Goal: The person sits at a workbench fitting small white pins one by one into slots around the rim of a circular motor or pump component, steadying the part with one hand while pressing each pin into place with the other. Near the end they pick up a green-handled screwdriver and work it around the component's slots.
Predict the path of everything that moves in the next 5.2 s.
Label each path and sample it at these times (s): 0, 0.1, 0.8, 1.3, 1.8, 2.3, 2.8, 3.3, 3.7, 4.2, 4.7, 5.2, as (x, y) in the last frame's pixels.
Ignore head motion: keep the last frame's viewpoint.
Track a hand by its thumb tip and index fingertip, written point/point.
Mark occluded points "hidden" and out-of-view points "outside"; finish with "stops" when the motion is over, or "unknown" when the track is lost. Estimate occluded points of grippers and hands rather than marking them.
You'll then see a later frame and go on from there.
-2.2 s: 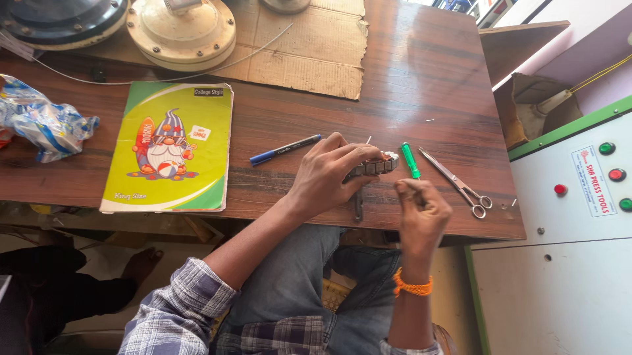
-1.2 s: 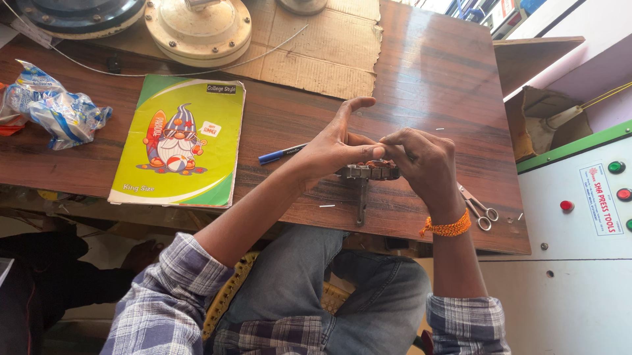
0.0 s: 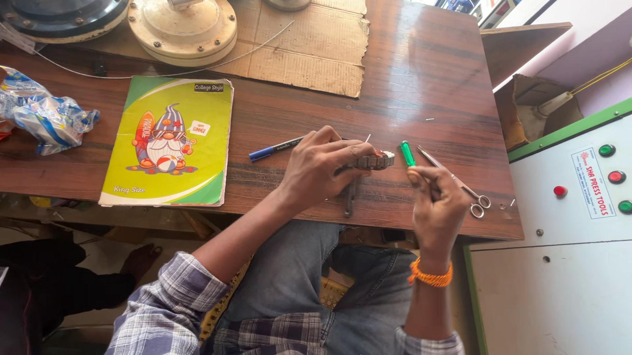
left hand: (366, 175)/(373, 146) (367, 178)/(374, 149) (368, 170)/(370, 139) (370, 156)/(371, 89) (354, 151)/(375, 109) (361, 171)/(370, 147) (367, 168)/(374, 140) (367, 152)/(378, 90) (357, 143)/(378, 81) (367, 167)/(377, 136) (362, 182)/(373, 156) (370, 175)/(374, 145)
right hand: (412, 171)/(414, 170) (404, 158)/(411, 158) (378, 136)/(386, 136) (380, 129)/(391, 130) (344, 180)/(347, 191) (392, 171)/(396, 171) (379, 143)/(382, 141) (377, 132)/(389, 134) (360, 169)/(364, 174) (374, 184)/(377, 187) (389, 170)/(393, 173) (379, 147)/(383, 147)

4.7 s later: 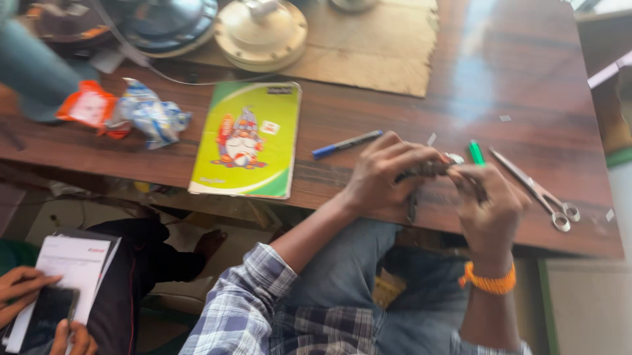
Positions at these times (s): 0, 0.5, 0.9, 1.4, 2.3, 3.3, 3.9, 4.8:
left hand: (422, 184)/(437, 157) (432, 176)/(438, 146) (444, 152)/(444, 85) (429, 155)/(442, 78) (417, 175)/(434, 147) (438, 175)/(437, 148) (438, 161)/(440, 87) (426, 176)/(435, 145)
right hand: (454, 173)/(459, 175) (443, 147)/(449, 148) (446, 132)/(458, 132) (426, 171)/(433, 175) (462, 195)/(463, 191) (456, 151)/(466, 154) (447, 130)/(460, 131) (472, 189)/(474, 195)

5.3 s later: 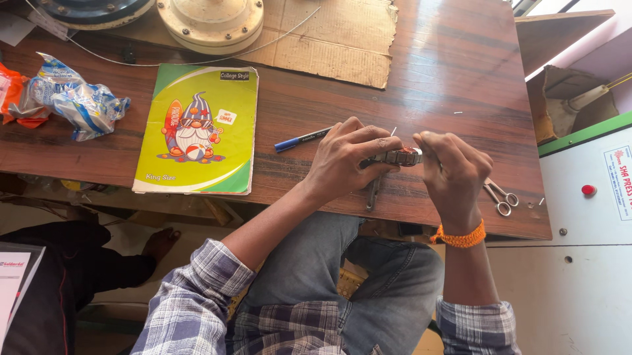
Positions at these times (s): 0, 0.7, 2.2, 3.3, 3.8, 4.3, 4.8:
left hand: (394, 168)/(401, 139) (403, 145)/(417, 66) (399, 165)/(406, 139) (385, 167)/(406, 137) (394, 173)/(403, 144) (406, 156)/(402, 93) (397, 151)/(409, 66)
right hand: (416, 136)/(421, 136) (404, 138)/(413, 138) (409, 134)/(415, 133) (372, 173)/(374, 182) (419, 162)/(425, 163) (410, 129)/(418, 128) (387, 166)/(393, 174)

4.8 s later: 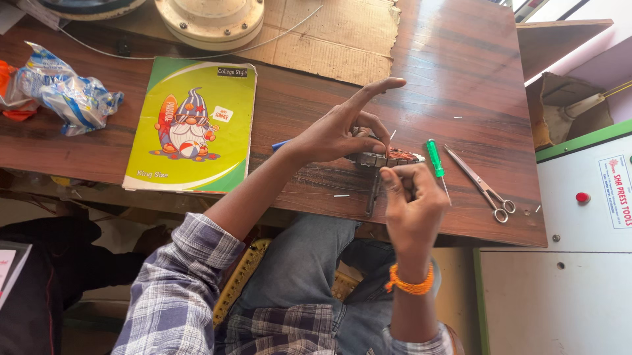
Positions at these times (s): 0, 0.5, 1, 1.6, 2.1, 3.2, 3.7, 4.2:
round motor stator with copper windings and shaft: (385, 159) (396, 165) (397, 163) (394, 165) (389, 159) (376, 159) (370, 160) (372, 163)
left hand: (396, 155)/(411, 69) (393, 173)/(404, 140) (396, 182)/(407, 153) (392, 178)/(398, 150) (403, 171)/(395, 131) (366, 162)/(379, 129) (368, 175)/(370, 114) (379, 174)/(377, 120)
right hand: (385, 170)/(391, 178) (416, 183)/(417, 182) (422, 151)/(430, 151) (429, 160)/(436, 163) (409, 139)/(411, 138) (383, 188)/(386, 194) (384, 188)/(383, 188) (397, 145)/(403, 145)

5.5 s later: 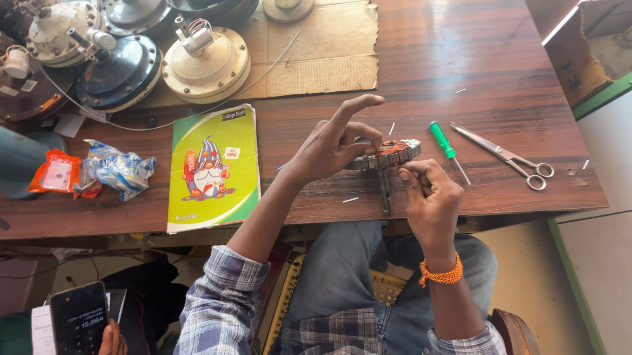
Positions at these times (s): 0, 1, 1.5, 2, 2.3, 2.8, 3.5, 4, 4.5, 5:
round motor stator with copper windings and shaft: (383, 157) (392, 158) (383, 161) (391, 157) stops
left hand: (372, 149)/(375, 91) (403, 178)/(398, 153) (403, 165)/(381, 119) (389, 146)/(383, 76) (386, 157)/(398, 114) (397, 166)/(398, 139) (403, 169)/(402, 144) (402, 161)/(389, 87) (392, 150)/(388, 79) (396, 163)/(404, 127)
right hand: (403, 170)/(406, 171) (424, 151)/(430, 148) (400, 142)/(408, 140) (395, 158)/(407, 159) (400, 168)/(405, 177) (419, 166)/(425, 171) (410, 147)/(424, 144) (398, 127)/(416, 125) (400, 171)/(408, 179) (409, 172)/(407, 174)

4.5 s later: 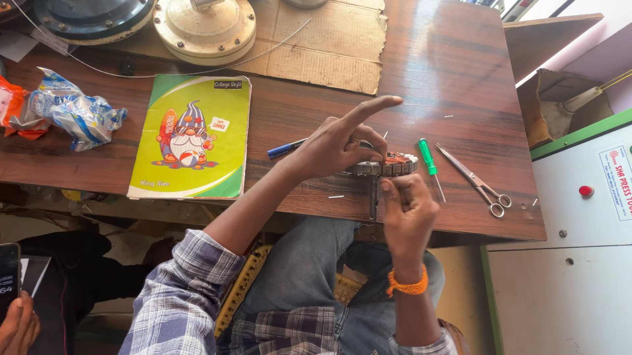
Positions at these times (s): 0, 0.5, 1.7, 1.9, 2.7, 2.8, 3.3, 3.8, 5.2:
round motor stator with copper windings and shaft: (381, 166) (378, 166) (376, 174) (377, 175) (376, 168) (372, 168) (380, 171) (376, 175) (372, 178)
left hand: (379, 157)/(392, 89) (381, 171)/(396, 138) (380, 191)/(388, 164) (384, 190)/(391, 164) (390, 164)/(400, 81) (386, 155)/(404, 76) (378, 174)/(402, 141) (361, 195)/(389, 170) (381, 193)/(385, 167)
right hand: (382, 179)/(388, 189) (389, 181)/(386, 184) (407, 171)/(416, 171) (408, 169)/(416, 167) (392, 149)/(407, 150) (393, 164)/(404, 163) (376, 189)/(377, 193) (376, 199)/(370, 198) (399, 162)/(404, 162)

